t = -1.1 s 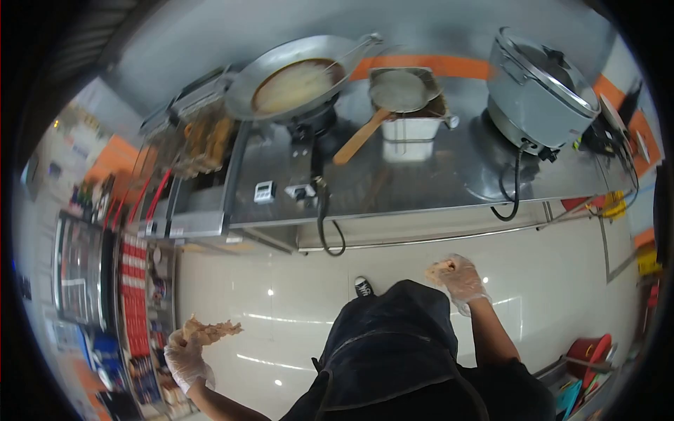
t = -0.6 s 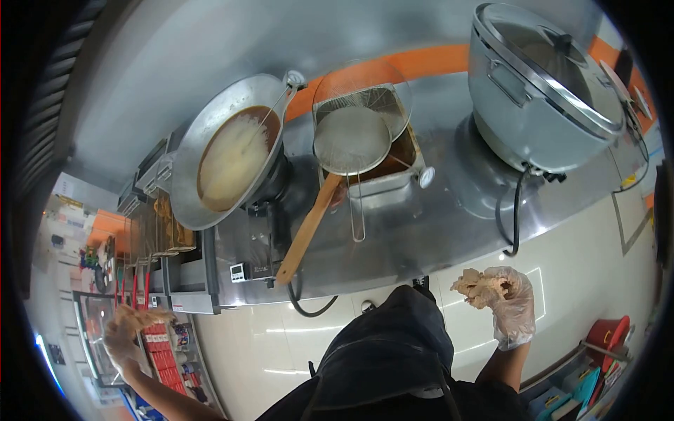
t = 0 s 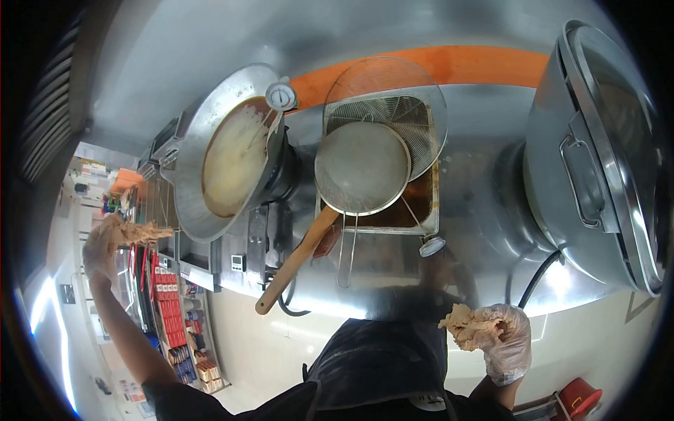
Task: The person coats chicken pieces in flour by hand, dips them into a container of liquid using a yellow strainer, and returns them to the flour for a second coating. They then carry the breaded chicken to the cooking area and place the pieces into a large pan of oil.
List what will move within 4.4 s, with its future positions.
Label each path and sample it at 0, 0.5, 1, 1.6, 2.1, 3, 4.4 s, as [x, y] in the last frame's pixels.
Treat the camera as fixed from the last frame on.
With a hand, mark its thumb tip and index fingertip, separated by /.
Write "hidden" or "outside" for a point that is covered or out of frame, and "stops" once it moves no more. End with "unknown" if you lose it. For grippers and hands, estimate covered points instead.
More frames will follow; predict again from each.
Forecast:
long flour-coated chicken piece: [139, 233] [152, 203] [145, 346] outside outside hidden hidden
chunky flour-coated chicken piece: [469, 327] [426, 334] [338, 382] outside outside hidden hidden
left hand: [107, 232]/[109, 223] [129, 207]/[129, 199] [130, 353]/[130, 347] outside outside outside [178, 373]/[183, 373]
right hand: [472, 338]/[483, 316] [437, 352]/[463, 320] [341, 403]/[352, 368] outside outside [223, 373]/[229, 377] [136, 323]/[137, 328]

